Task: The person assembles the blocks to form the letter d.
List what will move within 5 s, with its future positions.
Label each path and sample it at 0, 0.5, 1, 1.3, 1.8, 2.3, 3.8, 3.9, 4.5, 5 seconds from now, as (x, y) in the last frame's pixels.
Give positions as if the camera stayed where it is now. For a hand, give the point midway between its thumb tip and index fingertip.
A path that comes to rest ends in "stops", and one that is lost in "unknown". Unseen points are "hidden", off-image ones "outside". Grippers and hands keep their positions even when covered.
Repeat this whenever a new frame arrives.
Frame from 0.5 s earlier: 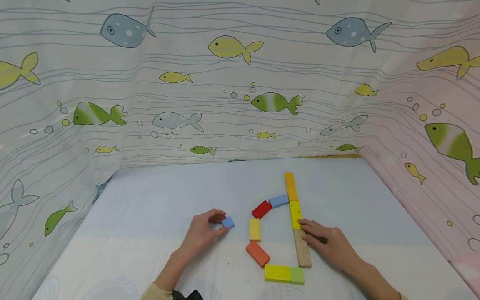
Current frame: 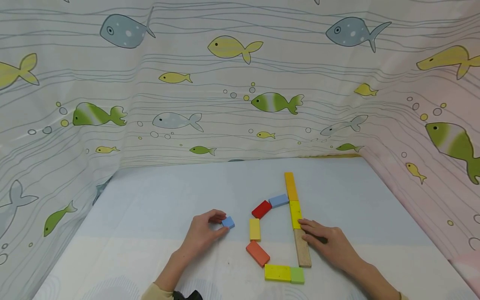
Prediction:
small blue square block: (228, 223) (231, 223) (247, 229) (262, 242) (284, 261) (299, 271) (308, 277) stops
left hand: (223, 224) (225, 223) (242, 230) (257, 243) (281, 262) (298, 273) (305, 280) stops

